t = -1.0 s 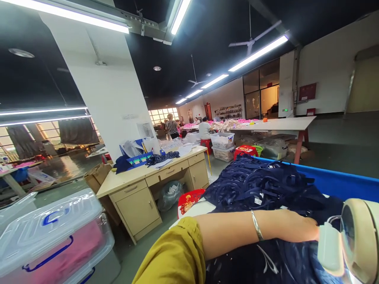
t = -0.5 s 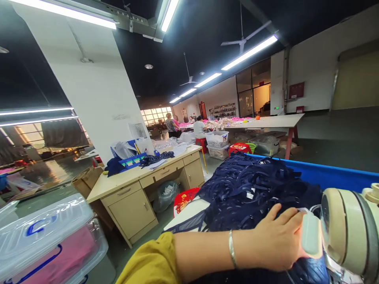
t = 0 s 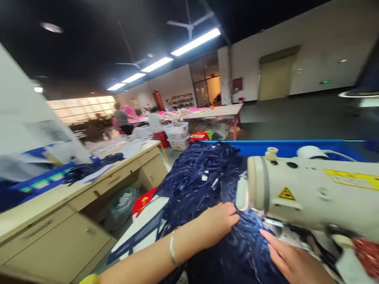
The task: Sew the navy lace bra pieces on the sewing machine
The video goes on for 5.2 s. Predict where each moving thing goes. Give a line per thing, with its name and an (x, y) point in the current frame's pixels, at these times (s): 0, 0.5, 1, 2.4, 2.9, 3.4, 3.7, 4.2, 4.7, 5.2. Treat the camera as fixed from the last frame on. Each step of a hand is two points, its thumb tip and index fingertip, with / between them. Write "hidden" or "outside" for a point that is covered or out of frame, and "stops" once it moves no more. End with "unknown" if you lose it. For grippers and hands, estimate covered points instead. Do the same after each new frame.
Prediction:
navy lace bra piece: (246, 243) (245, 247) (250, 255) (265, 260) stops
left hand: (234, 226)/(240, 228) (242, 216)/(237, 216) (248, 223)/(255, 220) (254, 228)/(257, 229) (257, 228)/(253, 230) (257, 227)/(250, 230) (257, 227)/(253, 228) (256, 228)/(251, 233) (255, 229)/(253, 231) (255, 227)/(256, 230)
right hand: (275, 250)/(261, 236) (271, 246)/(258, 228) (270, 246)/(257, 227) (279, 223)/(276, 234) unknown

